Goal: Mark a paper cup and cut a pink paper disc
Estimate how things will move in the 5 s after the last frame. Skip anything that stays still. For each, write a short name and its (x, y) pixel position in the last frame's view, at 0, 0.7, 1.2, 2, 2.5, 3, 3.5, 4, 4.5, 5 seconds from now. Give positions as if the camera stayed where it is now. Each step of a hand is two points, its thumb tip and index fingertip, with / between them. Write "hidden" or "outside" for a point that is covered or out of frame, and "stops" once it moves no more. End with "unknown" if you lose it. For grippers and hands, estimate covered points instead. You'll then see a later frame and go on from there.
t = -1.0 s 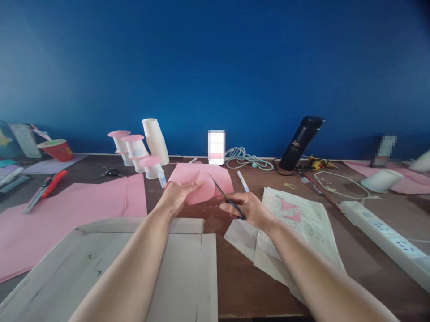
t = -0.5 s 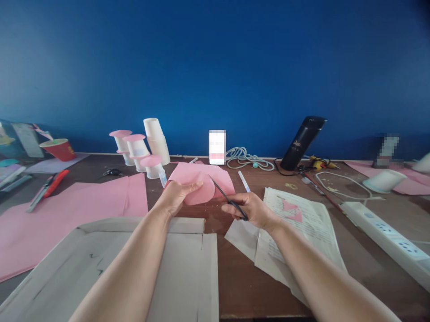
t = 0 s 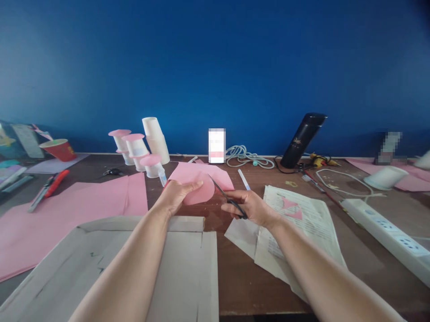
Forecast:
left hand: (202, 184)/(201, 178) (203, 185)/(203, 178) (202, 185)/(203, 180) (201, 186)/(201, 181) (201, 186)/(201, 180) (203, 193)/(204, 186) (203, 194)/(202, 189) (202, 196)/(202, 189) (204, 191)/(203, 186) (206, 190)/(205, 187)
right hand: (223, 208)/(216, 198) (222, 209)/(216, 198) (224, 208)/(225, 212) (223, 208)/(225, 212) (224, 210)/(225, 213) (224, 213)/(225, 215) (224, 213)/(233, 218) (225, 214)/(229, 219) (224, 214)/(219, 208) (223, 214)/(215, 208)

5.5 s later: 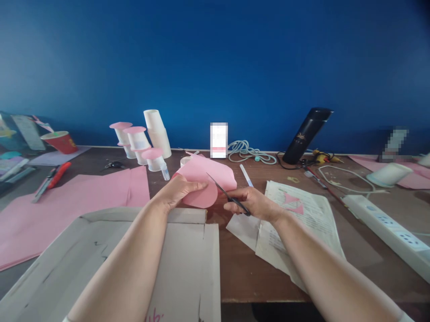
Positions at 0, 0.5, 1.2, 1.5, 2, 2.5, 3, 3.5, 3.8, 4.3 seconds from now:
right hand: (225, 207)/(226, 211) (224, 206)/(235, 212) (225, 206)/(228, 211) (225, 207)/(229, 212) (224, 206)/(215, 195) (226, 208)/(220, 206) (225, 209)/(228, 212) (224, 208)/(220, 208) (224, 207)/(219, 205) (225, 207)/(216, 197)

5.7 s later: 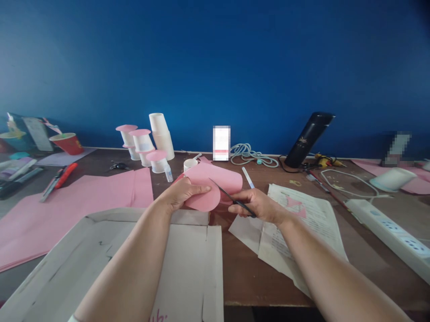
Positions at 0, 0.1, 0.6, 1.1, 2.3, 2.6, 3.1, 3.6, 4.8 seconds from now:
black-handled scissors: (232, 200) (233, 200) (233, 201) (234, 201) (227, 191) (226, 191) (229, 189) stops
pink paper sheet with curved cutouts: (211, 182) (211, 183) (211, 183) (211, 183) (222, 164) (224, 167) (224, 167) (227, 168) (228, 167)
left hand: (212, 187)/(212, 181) (212, 187)/(213, 181) (212, 188)/(212, 183) (211, 189)/(211, 185) (217, 173)/(216, 176) stops
right hand: (229, 210)/(229, 213) (230, 210)/(231, 214) (230, 210)/(232, 214) (230, 211)/(230, 213) (219, 194)/(215, 189) (219, 196)/(214, 188) (221, 193)/(215, 190) stops

